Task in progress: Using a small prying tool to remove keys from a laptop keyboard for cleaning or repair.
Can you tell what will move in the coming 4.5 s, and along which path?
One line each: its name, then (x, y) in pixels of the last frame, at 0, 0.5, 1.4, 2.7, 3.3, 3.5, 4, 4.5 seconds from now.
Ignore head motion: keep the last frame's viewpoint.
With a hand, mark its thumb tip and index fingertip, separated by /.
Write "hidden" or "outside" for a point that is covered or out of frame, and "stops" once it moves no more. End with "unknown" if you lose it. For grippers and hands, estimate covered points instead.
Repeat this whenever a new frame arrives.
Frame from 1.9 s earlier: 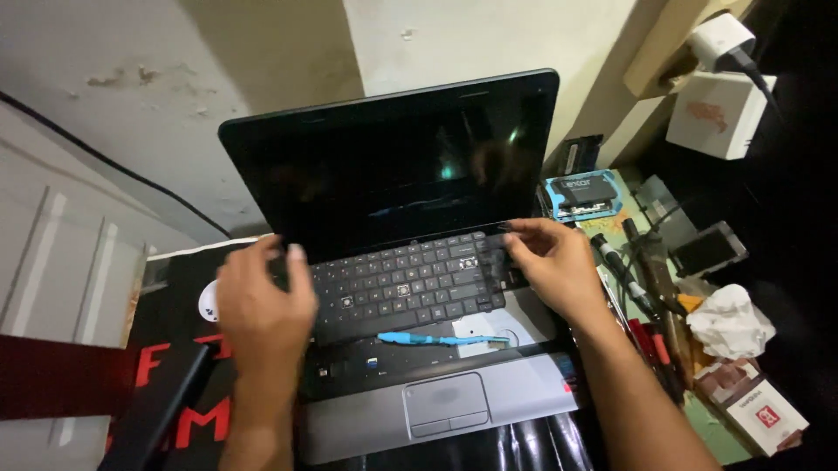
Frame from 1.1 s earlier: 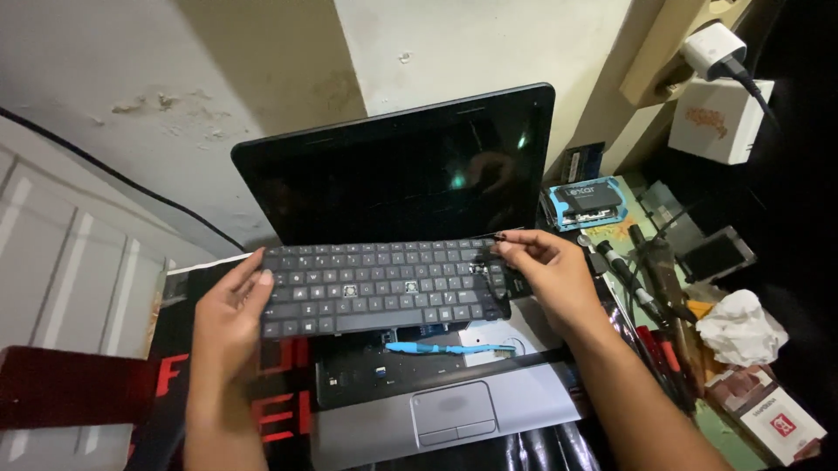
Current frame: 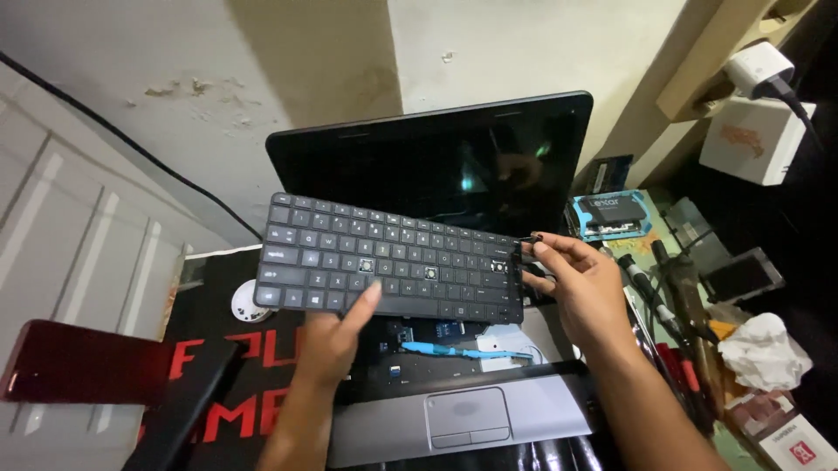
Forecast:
black laptop keyboard: (390, 263) (378, 273) (368, 279) (364, 281) (368, 284) stops
small black keycap: (534, 237) (513, 246) (513, 259) (493, 283) (496, 281) (495, 281) (492, 280) (503, 267)
left hand: (378, 289)/(363, 262) (423, 315)/(389, 358) (420, 308)/(405, 281) (419, 309)/(408, 278) (428, 313)/(421, 293) (429, 314)/(426, 299) (429, 315)/(427, 307) (426, 314)/(425, 297)
right hand: (539, 247)/(534, 237) (522, 257)/(519, 245) (516, 272)/(523, 259) (504, 298)/(501, 283) (507, 290)/(502, 284) (506, 291)/(500, 283) (505, 289)/(497, 278) (520, 279)/(510, 266)

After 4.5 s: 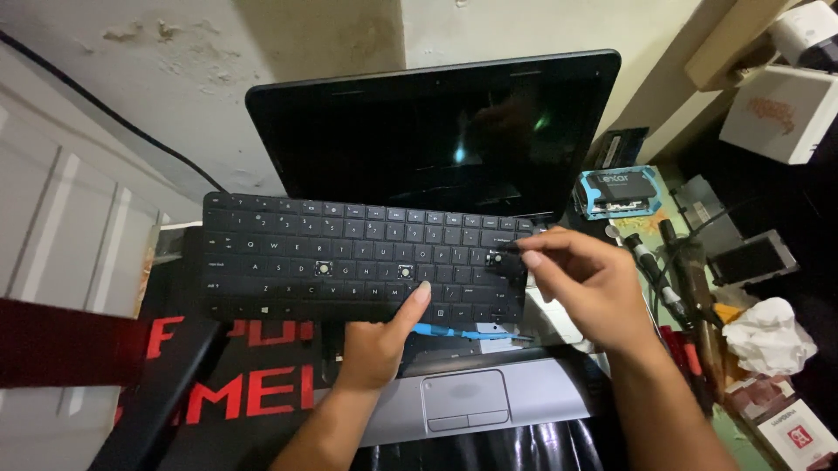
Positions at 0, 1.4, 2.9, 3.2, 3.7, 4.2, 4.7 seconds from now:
left hand: (426, 295)/(424, 276) (422, 291)/(421, 272) (415, 288)/(399, 254) (415, 288)/(405, 262) (416, 290)/(398, 249) (416, 288)/(407, 261) (421, 291)/(414, 262)
right hand: (529, 259)/(518, 246) (526, 258)/(520, 231) (513, 268)/(520, 236) (511, 273)/(517, 238) (511, 272)/(515, 239) (532, 247)/(523, 233) (511, 260)/(511, 243)

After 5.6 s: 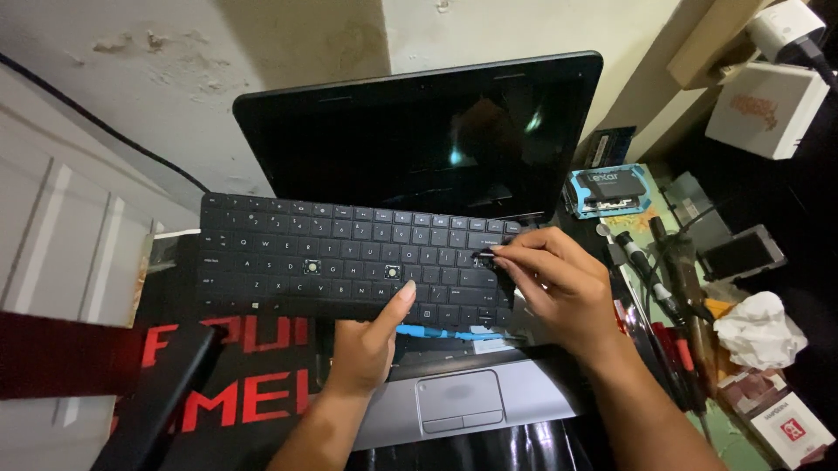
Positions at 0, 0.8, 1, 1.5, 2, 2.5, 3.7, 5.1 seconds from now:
left hand: (411, 294)/(399, 262) (412, 293)/(402, 264) (413, 293)/(402, 262) (410, 291)/(402, 264) (410, 289)/(400, 261) (411, 291)/(396, 258) (420, 297)/(422, 282) (422, 299)/(422, 282)

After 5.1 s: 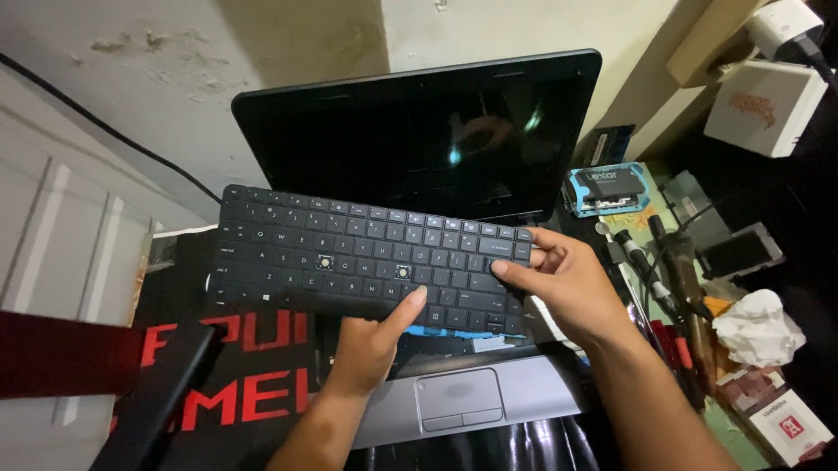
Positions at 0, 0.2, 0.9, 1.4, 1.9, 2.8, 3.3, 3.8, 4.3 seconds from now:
left hand: (422, 297)/(422, 280) (425, 298)/(425, 282) (425, 299)/(423, 281) (419, 293)/(408, 261) (419, 290)/(423, 274) (419, 291)/(417, 267) (426, 296)/(408, 259) (424, 295)/(402, 254) (421, 295)/(402, 254)
right hand: (498, 267)/(502, 238) (497, 272)/(491, 246) (498, 271)/(489, 248) (517, 251)/(541, 189) (495, 279)/(492, 251) (496, 275)/(496, 253) (504, 267)/(504, 242) (507, 266)/(511, 237) (502, 266)/(505, 246)

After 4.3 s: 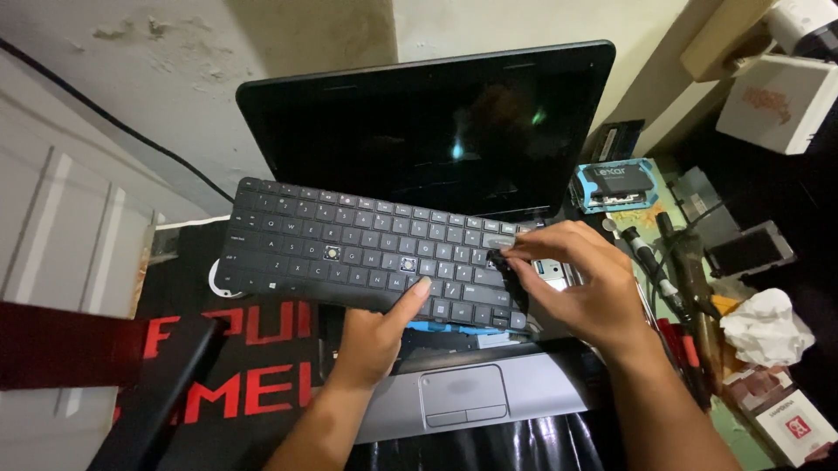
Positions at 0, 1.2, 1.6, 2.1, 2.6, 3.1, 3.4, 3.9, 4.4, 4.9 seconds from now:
right hand: (510, 263)/(514, 242) (507, 256)/(515, 239) (512, 260)/(506, 254) (495, 262)/(487, 255) (503, 255)/(493, 257) (507, 255)/(502, 255) (509, 255)/(505, 248) (531, 234)/(542, 204) (496, 265)/(503, 218) (497, 255)/(500, 222)

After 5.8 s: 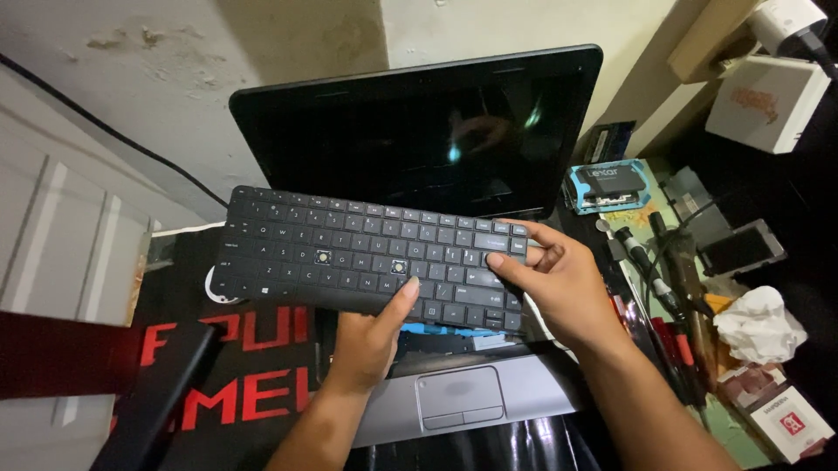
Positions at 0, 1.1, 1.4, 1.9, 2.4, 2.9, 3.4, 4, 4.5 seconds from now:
left hand: (414, 288)/(403, 251) (414, 289)/(409, 263) (414, 287)/(405, 254) (417, 289)/(410, 261) (415, 291)/(406, 257) (418, 291)/(405, 254) (419, 293)/(412, 260) (395, 283)/(373, 241) (420, 294)/(414, 267)
right hand: (492, 260)/(490, 223) (491, 260)/(491, 224) (491, 259)/(492, 224) (490, 259)/(492, 227) (492, 265)/(497, 233) (487, 265)/(480, 264) (489, 261)/(488, 263) (558, 205)/(514, 227) (492, 269)/(483, 254)

